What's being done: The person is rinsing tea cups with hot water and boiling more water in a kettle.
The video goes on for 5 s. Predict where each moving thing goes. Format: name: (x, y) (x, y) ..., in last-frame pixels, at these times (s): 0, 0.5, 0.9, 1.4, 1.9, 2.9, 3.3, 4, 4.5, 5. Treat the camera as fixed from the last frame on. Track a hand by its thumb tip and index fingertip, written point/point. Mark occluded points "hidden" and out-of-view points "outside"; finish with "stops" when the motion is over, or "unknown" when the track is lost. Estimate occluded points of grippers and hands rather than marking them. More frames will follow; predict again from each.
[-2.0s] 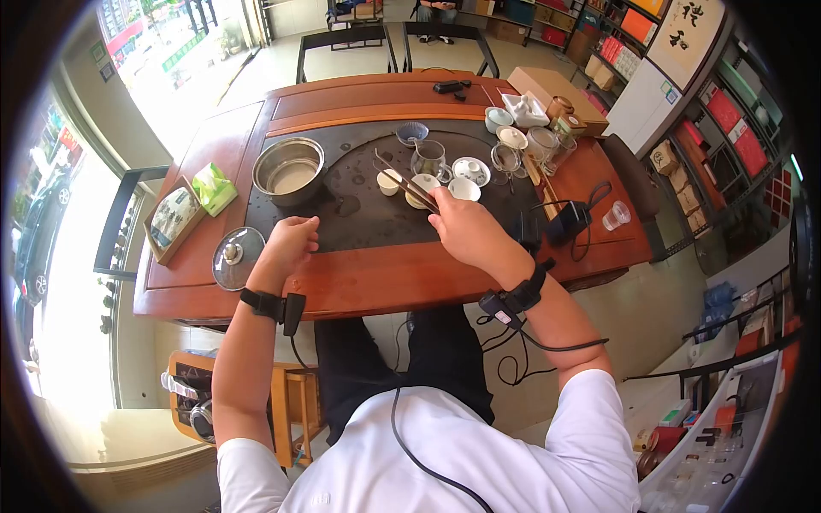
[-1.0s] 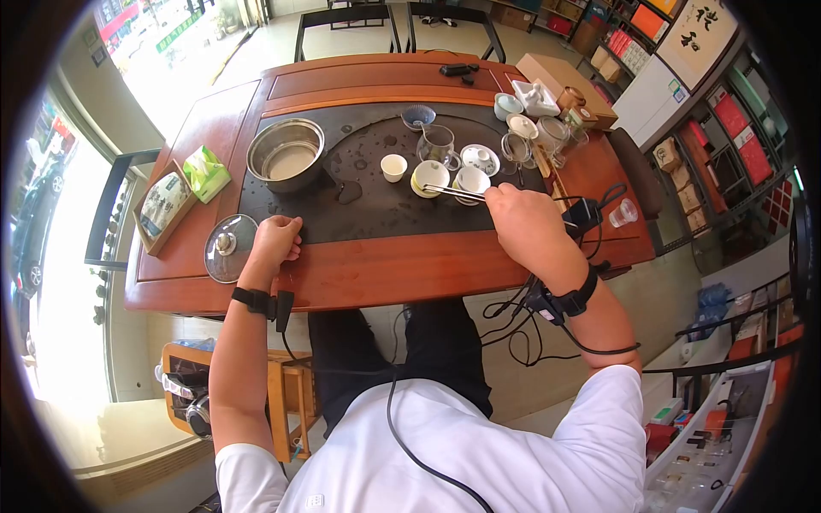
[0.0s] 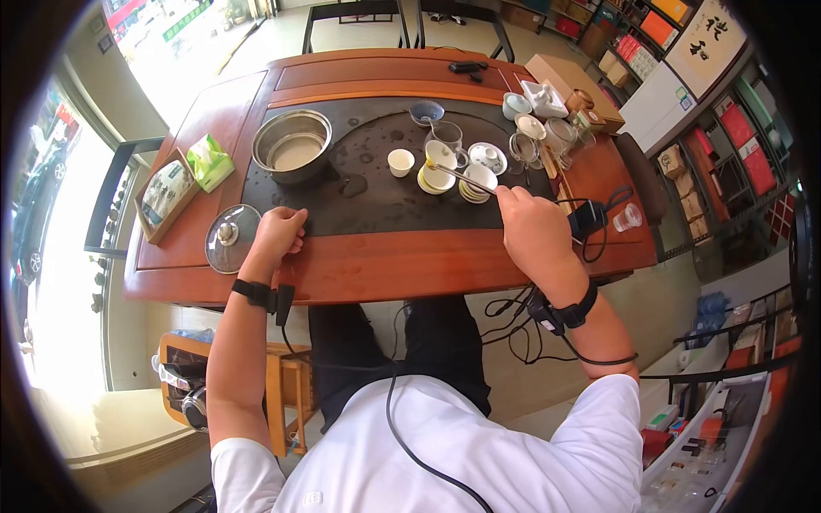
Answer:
wooden tea tongs: (473, 183) (318, 147) (295, 151) (371, 138) (464, 194) (394, 155) (313, 146) (404, 150) (473, 194) (473, 199)
yellow teacup: (439, 156) (280, 137) (274, 143) stops
yellow teacup: (435, 180) (435, 180) (435, 180) (435, 180) (435, 180) (341, 137) (281, 141) stops
right hand: (512, 211)/(503, 193) (345, 158)/(340, 154) (323, 166)/(326, 164) (402, 150)/(403, 142) (501, 211)/(500, 209) (433, 175)/(428, 168) (336, 155)/(338, 155) (431, 169)/(434, 161) (501, 210)/(504, 212) (504, 220)/(503, 220)

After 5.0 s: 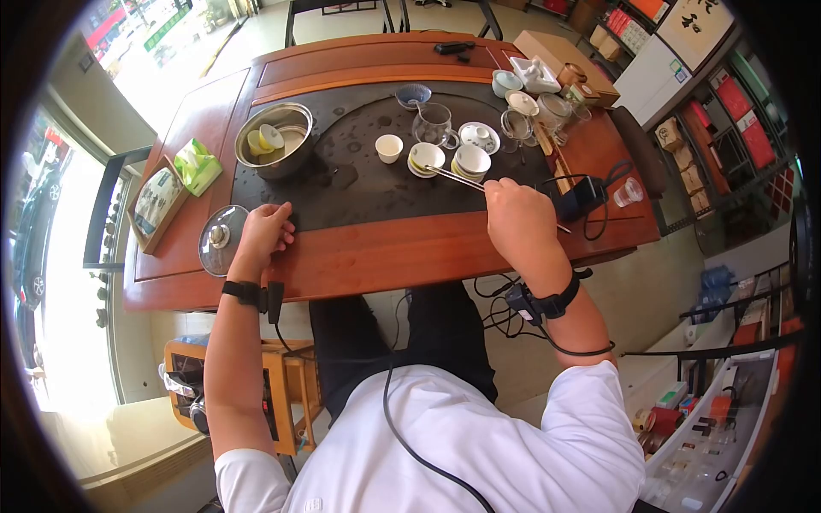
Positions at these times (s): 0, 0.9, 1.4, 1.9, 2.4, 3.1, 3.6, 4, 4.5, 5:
wooden tea tongs: (464, 181) (316, 133) (304, 133) (456, 158) (453, 173) (459, 155) (318, 129) (302, 133) (415, 161) (454, 179)
yellow teacup: (426, 159) (283, 125) (280, 134) (280, 138) (280, 138) hidden hidden hidden hidden hidden
white teacup: hidden (423, 158) (423, 158) (423, 158) (423, 158) (409, 131) (283, 122) hidden hidden hidden
left hand: (290, 204)/(290, 213) (288, 204)/(289, 214) (288, 203)/(290, 213) (288, 203)/(289, 214) (258, 154)/(250, 156) (273, 153)/(268, 139) (279, 140)/(271, 115) (281, 136)/(270, 118) (285, 135)/(275, 124) (286, 131)/(277, 123)
right hand: (499, 201)/(497, 201) (343, 145)/(343, 144) (326, 145)/(332, 146) (497, 174)/(496, 172) (489, 191)/(488, 191) (492, 176)/(488, 170) (349, 146)/(347, 149) (321, 147)/(324, 150) (446, 175)/(448, 174) (489, 197)/(487, 192)

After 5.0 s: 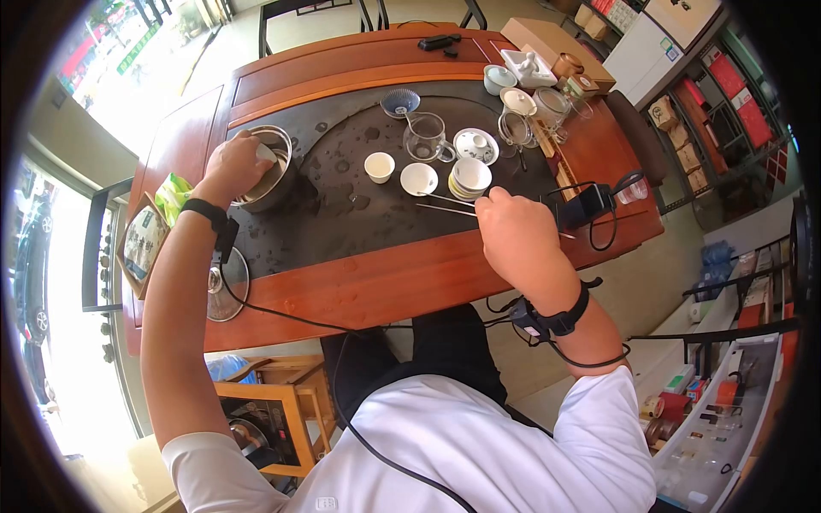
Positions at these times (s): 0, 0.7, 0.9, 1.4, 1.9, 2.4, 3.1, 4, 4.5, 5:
wooden tea tongs: (455, 206) (374, 165) (314, 161) (294, 169) (474, 206) (505, 205) (340, 171) (290, 182) (469, 212) (501, 208)
white teacup: (418, 180) (307, 134) (272, 140) hidden hidden hidden hidden hidden hidden hidden
white teacup: (472, 174) (472, 174) (472, 174) (472, 174) (472, 174) (472, 174) (288, 139) (273, 151) stops
left hand: (265, 161)/(255, 151) (264, 164)/(261, 127) (262, 165)/(255, 115) (272, 163)/(265, 133) (269, 163)/(267, 137) (268, 162)/(266, 138) (268, 160)/(265, 142) (273, 168)/(273, 129) stops
right hand: (494, 223)/(492, 219) (417, 185)/(411, 182) (343, 180)/(341, 179) (311, 187)/(316, 186) (508, 228)/(510, 231) (541, 231)/(538, 233) (374, 193)/(370, 186) (298, 202)/(301, 213) (499, 242)/(503, 240) (535, 239)/(531, 238)

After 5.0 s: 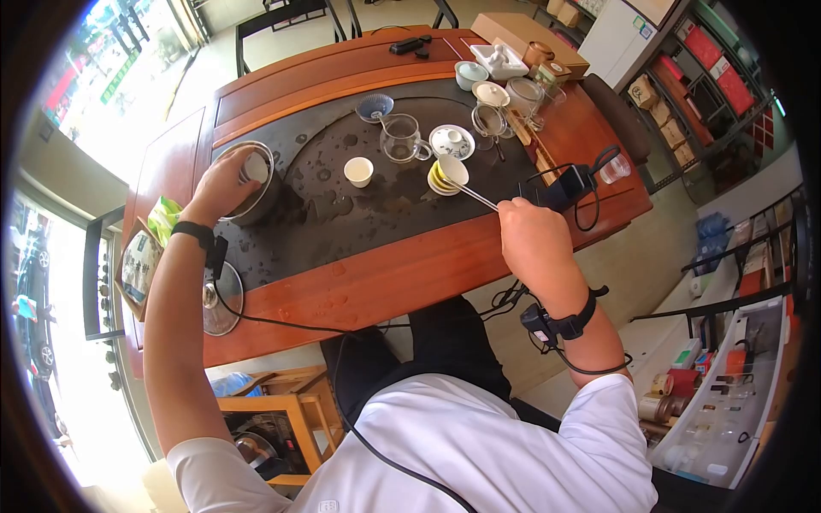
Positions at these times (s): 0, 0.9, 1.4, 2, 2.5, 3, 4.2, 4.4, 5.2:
wooden tea tongs: (478, 198) (283, 197) (266, 189) (438, 211) (466, 209) (399, 205) (309, 222) (431, 221) (448, 214)
yellow teacup: (450, 171) (251, 161) (251, 170) (258, 168) (258, 168) (258, 169) hidden hidden hidden
yellow teacup: hidden (441, 176) (441, 176) (441, 176) (447, 176) (348, 154) (258, 169) stops
white teacup: hidden hidden hidden hidden hidden (439, 179) (439, 179) (439, 179) (413, 167)
right hand: (515, 224)/(512, 224) (303, 217)/(299, 222) (276, 213)/(286, 215) (458, 245)/(468, 240) (496, 241)/(496, 239) (425, 245)/(416, 233) (328, 245)/(330, 233) (450, 262)/(455, 239) (468, 244)/(464, 229)

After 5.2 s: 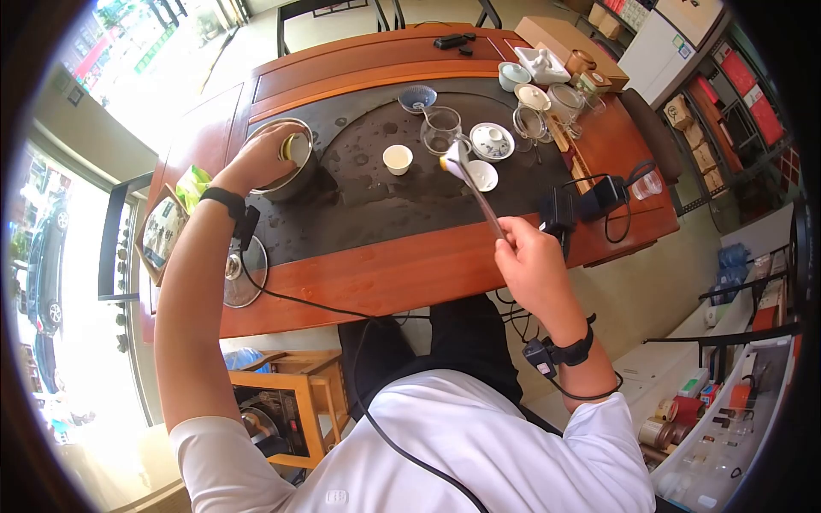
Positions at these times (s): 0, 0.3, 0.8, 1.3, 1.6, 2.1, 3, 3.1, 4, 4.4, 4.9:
wooden tea tongs: (485, 209) (333, 189) (306, 188) (298, 193) (300, 202) (484, 222) (434, 220) (376, 216) (306, 223) (411, 198) (419, 185)
white teacup: (455, 159) (296, 148) (289, 147) (298, 153) (298, 148) (295, 151) (294, 151) (293, 150) hidden hidden hidden
yellow teacup: (481, 177) (481, 177) (481, 177) (481, 177) (481, 177) (481, 177) (390, 169) (328, 164) (287, 161) stops
left hand: (288, 163)/(301, 130) (290, 162)/(296, 129) (285, 165)/(299, 130) (285, 168)/(298, 130) (294, 165)/(293, 131) (288, 167)/(300, 128) (286, 169)/(294, 127) (287, 167)/(294, 126) (277, 174)/(287, 136) (275, 176)/(287, 137) (267, 174)/(285, 135)
right hand: (501, 241)/(499, 226) (347, 219)/(338, 209) (311, 209)/(311, 201) (292, 212)/(297, 203) (294, 220)/(298, 214) (497, 253)/(505, 243) (449, 243)/(438, 236) (384, 232)/(375, 226) (300, 199)/(289, 204) (441, 228)/(445, 216) (445, 209)/(447, 201)

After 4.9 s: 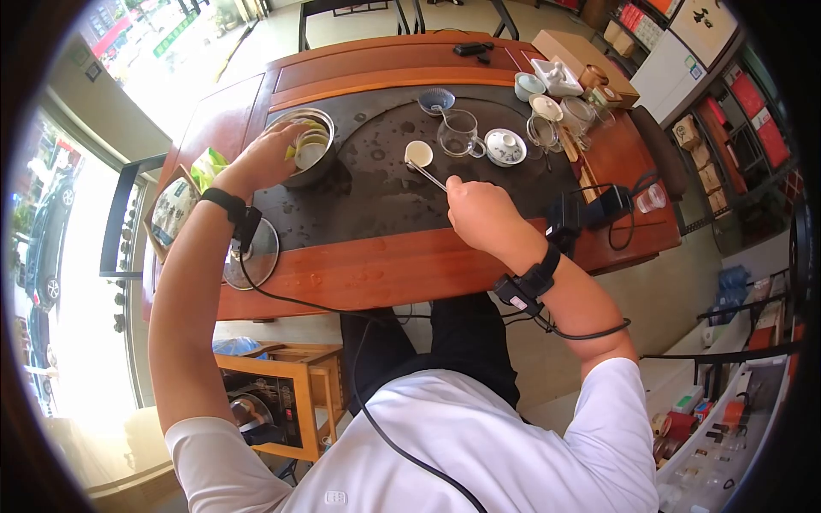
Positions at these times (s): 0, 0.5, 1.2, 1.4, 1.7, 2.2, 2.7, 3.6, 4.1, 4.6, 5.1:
wooden tea tongs: (435, 181) (329, 178) (336, 167) (334, 163) (328, 152) (334, 151) (446, 99) (453, 96) (367, 124) (363, 106) (368, 129)
small cream cup: (418, 155) (294, 155) (281, 158) (281, 162) (284, 167) hidden hidden hidden hidden hidden hidden
blue ribbed tea bowl: (436, 101) (436, 101) (436, 101) (436, 101) (436, 101) (436, 101) (436, 101) (434, 89) (333, 115) (282, 158) (301, 151)
left hand: (287, 160)/(308, 124) (279, 134)/(284, 127) (281, 152)/(277, 148) (288, 153)/(274, 158) (299, 159)/(276, 162) (289, 164)/(275, 140) (294, 168)/(276, 148) (293, 166)/(277, 147) (319, 138)/(324, 120) (284, 145)/(274, 159) (291, 138)/(290, 139)
right hand: (459, 205)/(461, 198) (377, 192)/(377, 187) (385, 177)/(383, 170) (378, 174)/(375, 167) (359, 165)/(357, 164) (372, 164)/(371, 163) (480, 106)/(478, 106) (483, 107)/(481, 106) (422, 128)/(422, 127) (412, 116)/(402, 100) (418, 138)/(406, 125)

